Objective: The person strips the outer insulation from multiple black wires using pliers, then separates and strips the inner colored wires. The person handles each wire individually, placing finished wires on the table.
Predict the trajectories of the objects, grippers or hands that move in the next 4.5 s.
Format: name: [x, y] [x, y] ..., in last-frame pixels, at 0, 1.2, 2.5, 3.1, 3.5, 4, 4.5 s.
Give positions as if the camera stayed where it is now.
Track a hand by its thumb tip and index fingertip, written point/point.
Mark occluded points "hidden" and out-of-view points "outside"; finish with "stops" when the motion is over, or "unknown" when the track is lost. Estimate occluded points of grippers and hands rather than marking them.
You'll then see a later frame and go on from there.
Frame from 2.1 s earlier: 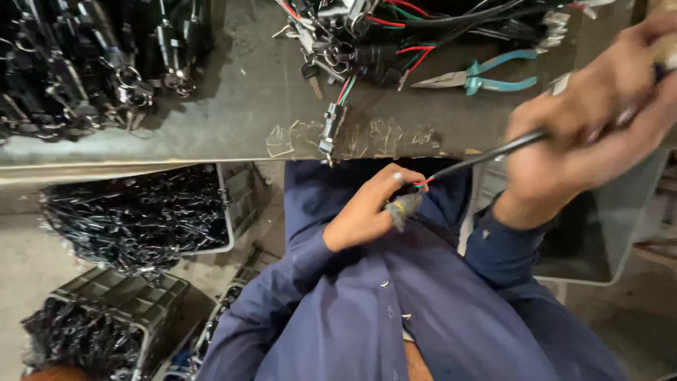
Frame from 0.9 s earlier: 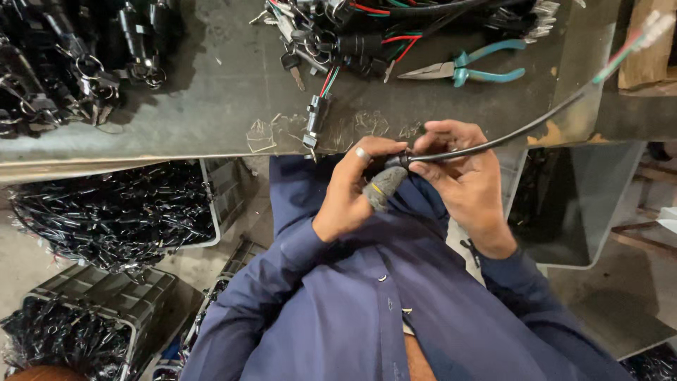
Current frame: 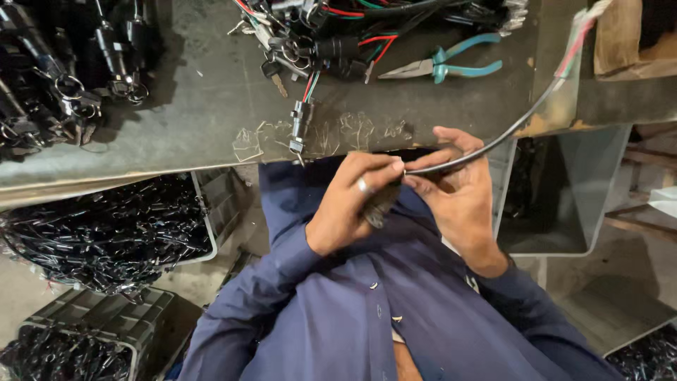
teal-handled needle-nose pliers: [440, 67] [440, 67] [484, 160] [426, 174] [417, 170] [408, 172] [403, 183]
black cable with ignition switch: [492, 146] [408, 86] [427, 78] [466, 135] [411, 97] [405, 100] [408, 108]
left hand: [389, 200]/[400, 164] [374, 154]/[371, 139] [373, 155]/[370, 139] [384, 186]/[399, 165] [379, 177]/[372, 157] [363, 186]/[359, 153] [353, 186]/[354, 153]
right hand: [413, 180]/[442, 132] [397, 177]/[392, 144] [445, 175]/[459, 156] [427, 178]/[410, 154] [434, 186]/[419, 155] [421, 185]/[410, 162] [406, 198]/[405, 173]

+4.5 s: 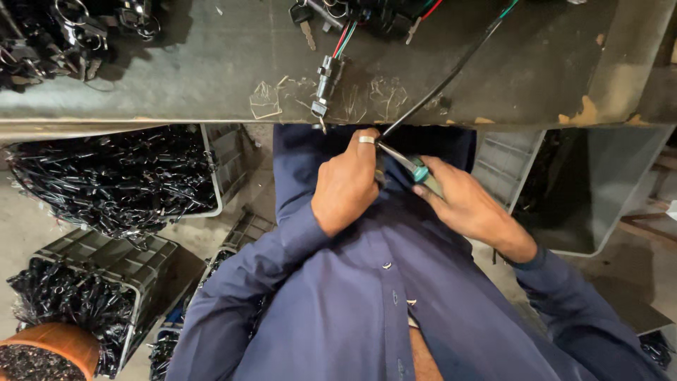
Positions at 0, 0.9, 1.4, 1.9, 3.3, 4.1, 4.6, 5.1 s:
teal-handled needle-nose pliers: [419, 173] [472, 74] [497, 27] stops
black cable with ignition switch: hidden hidden hidden [471, 95] [467, 144] [507, 150] [534, 180] [477, 87]
left hand: [363, 170]/[370, 134] [139, 60]/outside outside [411, 162]/[415, 142] [398, 179]/[403, 167] [412, 173]/[419, 139] [408, 208]/[436, 171] [405, 152]/[397, 120]
right hand: [419, 188]/[422, 161] [476, 113]/[487, 73] [448, 145]/[434, 117] outside [599, 79]/[542, 127] [433, 158]/[462, 131] [427, 189]/[446, 148] [411, 169]/[414, 133]

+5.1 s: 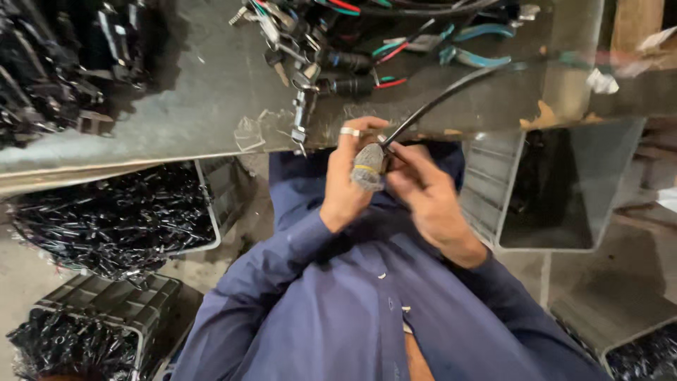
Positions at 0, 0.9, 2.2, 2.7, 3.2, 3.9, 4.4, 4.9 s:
teal-handled needle-nose pliers: [450, 45] [456, 42] [417, 173] [409, 169] [404, 166] [398, 176] [407, 192] [413, 120]
black cable with ignition switch: [444, 95] [477, 93] [396, 87] [403, 92] [395, 94] [403, 93] [434, 131] hidden
left hand: [388, 160]/[376, 131] [391, 173]/[381, 152] [368, 187]/[371, 145] [369, 181]/[366, 147] [371, 173]/[363, 160] [350, 173]/[347, 150] [370, 210]/[372, 170] [256, 111]/[263, 70]
right hand: [395, 175]/[395, 142] [445, 85]/[474, 46] [430, 186]/[409, 155] [426, 184]/[399, 155] [424, 176]/[409, 152] [400, 192]/[402, 172] [392, 188]/[385, 175] [426, 134]/[423, 99]

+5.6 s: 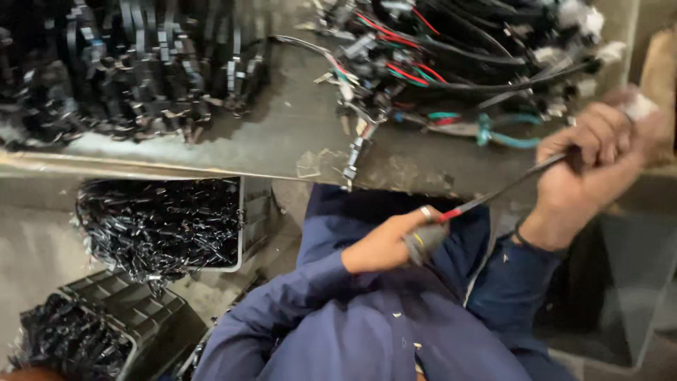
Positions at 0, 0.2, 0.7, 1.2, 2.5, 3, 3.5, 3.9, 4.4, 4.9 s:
teal-handled needle-nose pliers: [484, 130] [484, 130] [484, 130] [484, 130] [484, 130] [484, 130] [488, 127] [441, 234] [439, 225] [444, 219]
black cable with ignition switch: [508, 186] [504, 200] [500, 206] [529, 206] [469, 135] [498, 175] [461, 120] [481, 162] [503, 186] [451, 158]
left hand: [441, 237]/[444, 230] [441, 242]/[448, 221] [443, 242]/[455, 220] [422, 223]/[430, 198] [408, 188]/[412, 175] [437, 221]/[441, 197] [401, 191]/[397, 182] [410, 192]/[416, 173] [391, 221]/[406, 201] [409, 219]/[405, 209]
right hand: [641, 105]/[611, 109] [632, 152]/[597, 165] [615, 170]/[578, 190] [463, 220]/[465, 208] [429, 220]/[426, 191] [435, 223]/[432, 207] [477, 155]/[506, 129] [436, 257]/[439, 231] [441, 237]/[433, 213] [460, 239]/[450, 210]

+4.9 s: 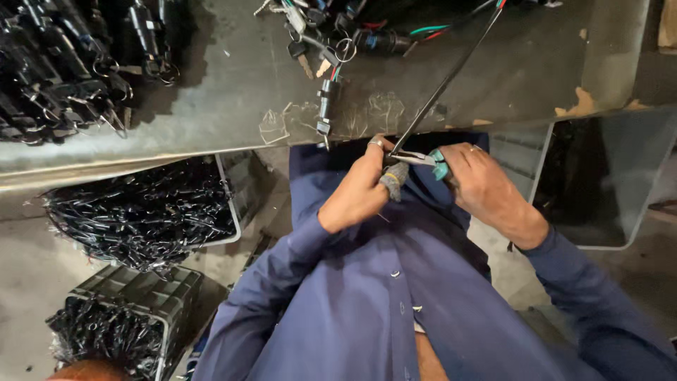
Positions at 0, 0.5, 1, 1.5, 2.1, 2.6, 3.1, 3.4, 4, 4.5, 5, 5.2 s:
teal-handled needle-nose pliers: [438, 164] [430, 174] [418, 181] [431, 186] [449, 84] [467, 56] stops
black cable with ignition switch: [439, 90] [446, 89] [445, 93] [476, 135] hidden hidden hidden hidden hidden hidden hidden hidden
black cable with ignition switch: hidden hidden hidden hidden hidden [490, 43] [461, 178] [499, 160] [488, 136] [493, 134] [467, 128] [479, 141]
left hand: [400, 171]/[394, 159] [380, 175]/[379, 148] [369, 179]/[372, 145] [410, 220]/[421, 176] [286, 87]/[277, 45] [410, 157]/[426, 144] [410, 190]/[419, 178] [415, 207]/[430, 182] [404, 191]/[412, 184] [410, 192]/[410, 197] [395, 179]/[406, 171] [381, 192]/[390, 155]
right hand: [458, 181]/[444, 152] [438, 187]/[431, 167] [417, 199]/[420, 178] [411, 188]/[403, 174] [462, 123]/[466, 84] [597, 91]/[536, 56] [569, 198]/[505, 202] outside/[625, 93] [663, 73]/[576, 102] [583, 74]/[551, 81] [437, 164]/[429, 155] [416, 174]/[416, 160]

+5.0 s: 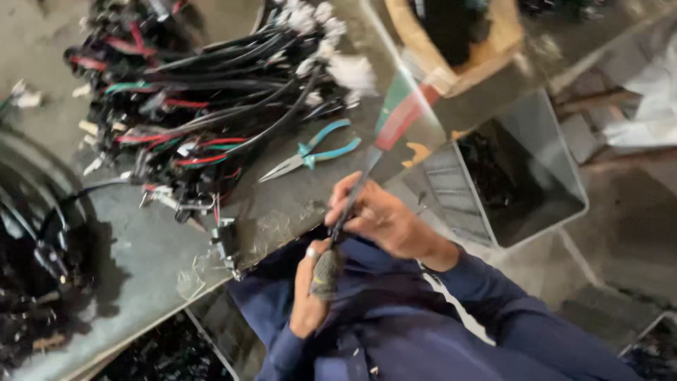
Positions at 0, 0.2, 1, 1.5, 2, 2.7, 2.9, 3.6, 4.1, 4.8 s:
teal-handled needle-nose pliers: [307, 157] [307, 157] [307, 157] [307, 157] [307, 157] [377, 190] [355, 271] [344, 233] [346, 227] [340, 238]
black cable with ignition switch: [358, 188] [374, 191] [354, 186] [360, 188] [377, 206] [317, 179] [339, 179] [305, 162] [320, 166] [319, 167]
left hand: [335, 250]/[341, 238] [328, 267]/[320, 234] [316, 260]/[300, 247] [329, 253]/[317, 231] [322, 257]/[315, 238] [290, 259]/[289, 252] [299, 251]/[302, 237] [323, 255]/[305, 230] [326, 242]/[316, 233] [307, 258]/[294, 232]
right hand: [343, 232]/[337, 226] [341, 242]/[335, 232] [325, 258]/[317, 248] [340, 273]/[324, 254] [332, 272]/[329, 265] [381, 213]/[380, 181] [369, 281]/[353, 254] [376, 234]/[345, 214] [382, 230]/[352, 215] [364, 243]/[352, 226]

